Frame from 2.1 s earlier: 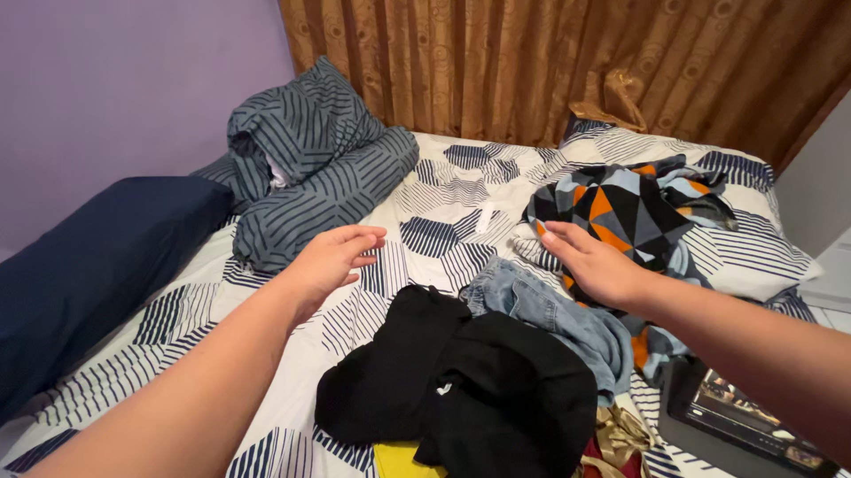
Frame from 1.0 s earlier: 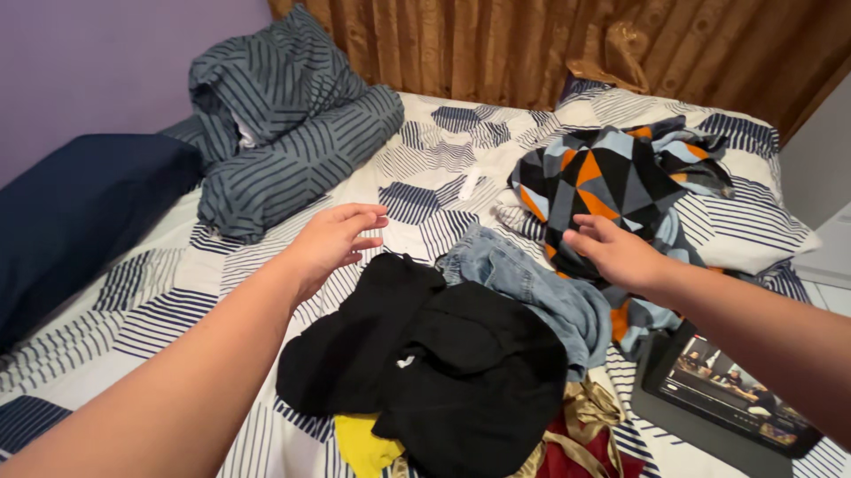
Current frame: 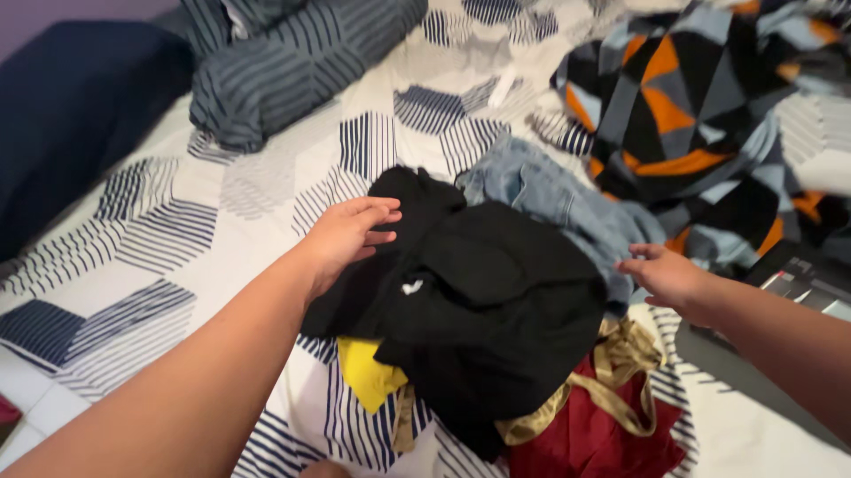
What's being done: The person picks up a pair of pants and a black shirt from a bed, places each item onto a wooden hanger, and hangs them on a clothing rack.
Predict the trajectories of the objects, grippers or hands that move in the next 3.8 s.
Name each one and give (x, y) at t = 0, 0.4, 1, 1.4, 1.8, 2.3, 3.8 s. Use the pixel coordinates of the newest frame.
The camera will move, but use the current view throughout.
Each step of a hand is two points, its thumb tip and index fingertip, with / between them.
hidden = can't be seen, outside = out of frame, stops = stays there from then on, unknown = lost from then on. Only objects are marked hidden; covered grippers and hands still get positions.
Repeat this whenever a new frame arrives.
blue denim jeans: (565, 202) (557, 216) (586, 218) (790, 53) hidden hidden hidden
left hand: (381, 210)/(397, 205) (391, 234)/(404, 230) (394, 201)/(409, 196) (348, 119)/(377, 113) (444, 226)/outside unknown
right hand: (620, 265)/(632, 250) (614, 280)/(612, 284) (595, 160)/(575, 157) outside unknown

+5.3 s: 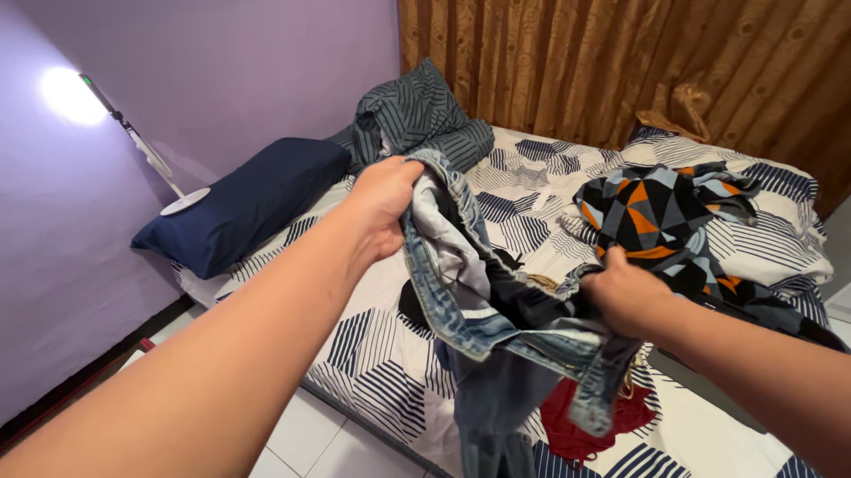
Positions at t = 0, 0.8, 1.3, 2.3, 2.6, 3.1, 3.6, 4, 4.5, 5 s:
blue denim jeans: (505, 312) (372, 312) (428, 294) (610, 419) outside (610, 457) outside outside outside outside
left hand: (427, 165)/(437, 166) (92, 206)/(97, 191) (209, 257)/(243, 260) (493, 257)/(483, 218) (477, 349)/(489, 329) (471, 271)/(456, 248) (387, 341)/(422, 309) (391, 328)/(421, 294) (370, 335)/(384, 336) (451, 326)/(455, 344)
right hand: (611, 307)/(599, 289) (463, 237)/(475, 223) (534, 137)/(524, 138) (780, 331)/(774, 313) (809, 431)/(806, 424) outside (822, 442)/(778, 420) (791, 465)/(775, 463) outside/(759, 443) (695, 390)/(675, 402)

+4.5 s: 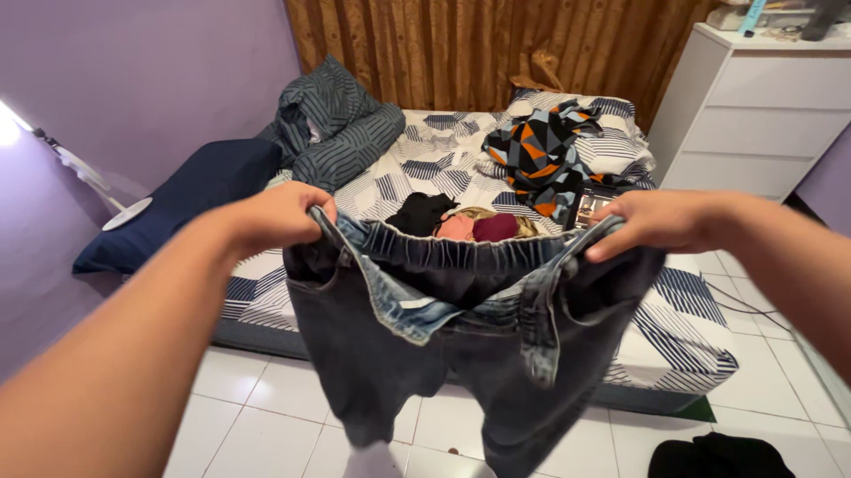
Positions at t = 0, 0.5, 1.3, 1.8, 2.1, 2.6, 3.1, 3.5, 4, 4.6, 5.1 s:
blue denim jeans: (459, 339) (467, 318) (467, 307) (482, 284) (486, 271) (514, 265) (519, 250) (518, 242) (520, 279) (514, 283) (514, 247)
left hand: (315, 237)/(326, 235) (379, 226)/(385, 236) (448, 240)/(425, 219) (454, 218)/(460, 217) (448, 199)/(446, 176) (446, 259)/(445, 213) (406, 196)/(419, 197) (396, 249)/(435, 269) (402, 286)/(418, 289) (377, 268)/(389, 237) (365, 227)/(368, 216)
right hand: (590, 258)/(586, 233) (548, 217)/(538, 229) (494, 227)/(467, 178) (542, 199)/(519, 168) (566, 149)/(531, 163) (599, 104)/(551, 114) (640, 91)/(589, 98) (662, 69)/(604, 73) (703, 151)/(653, 151) (694, 209)/(676, 195) (713, 165)/(679, 153)

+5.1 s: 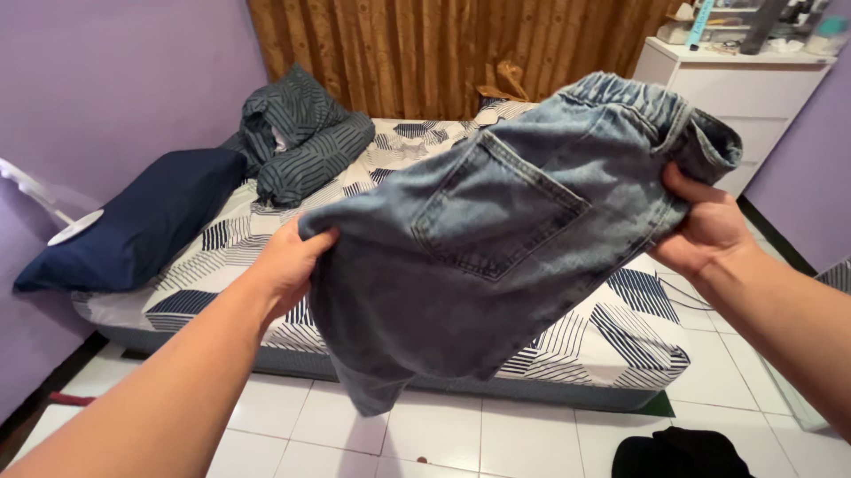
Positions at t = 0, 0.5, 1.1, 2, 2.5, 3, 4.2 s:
blue denim jeans: (485, 246) (446, 259) (391, 292) outside outside hidden hidden
left hand: (338, 231)/(341, 220) (297, 247)/(316, 255) (219, 242)/(281, 248) outside unknown
right hand: (666, 161)/(635, 151) (613, 118)/(582, 114) (520, 160)/(500, 167) (127, 182)/(34, 281) outside unknown

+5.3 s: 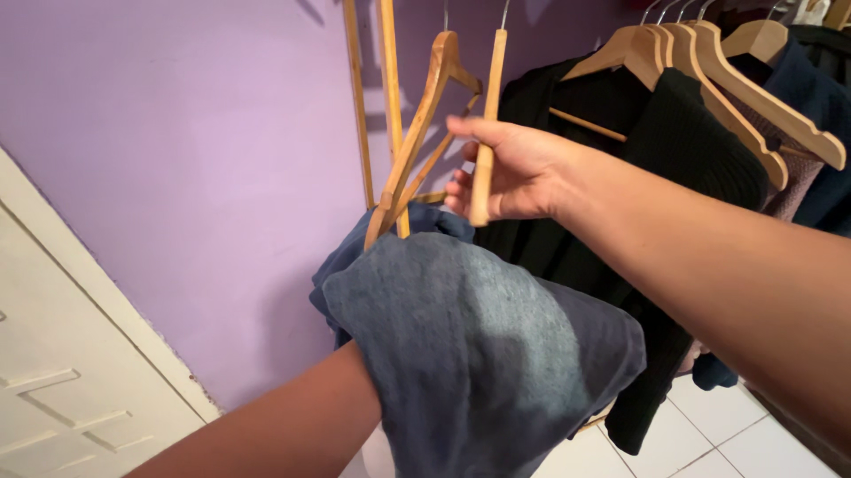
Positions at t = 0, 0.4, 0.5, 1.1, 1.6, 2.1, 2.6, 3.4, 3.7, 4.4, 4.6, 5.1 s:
wooden hanger: (491, 119) (559, 102) (590, 111) outside outside outside outside outside outside outside outside outside
right hand: (454, 119)/(462, 155) (561, 151)/(556, 138) (592, 153)/(584, 141) outside outside outside outside outside outside outside outside outside

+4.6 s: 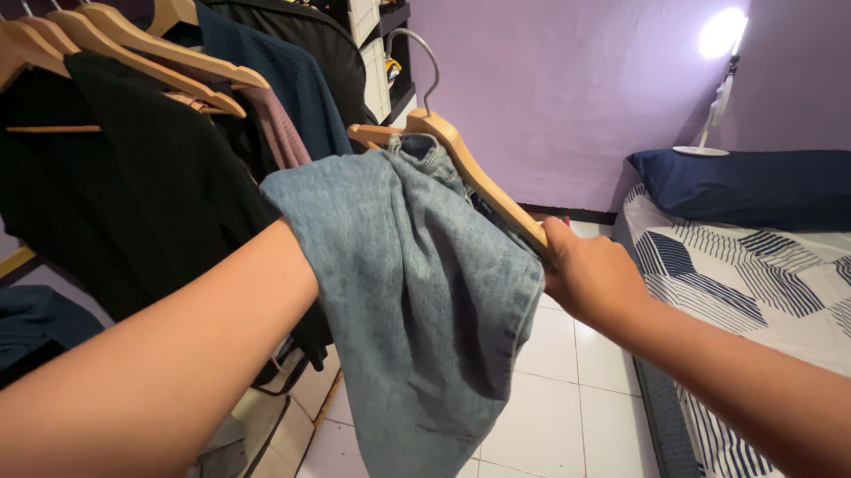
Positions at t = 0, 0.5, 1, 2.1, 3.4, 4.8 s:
blue denim jeans: hidden hidden hidden (451, 302) (412, 241) (421, 328)
wooden hanger: (459, 166) (520, 177) (587, 295) (579, 167) (525, 303) (562, 260)
right hand: (530, 269)/(551, 245) (514, 284)/(555, 264) (557, 227)/(540, 264) (577, 244)/(589, 242) (546, 342)/(538, 367) (567, 296)/(566, 313)

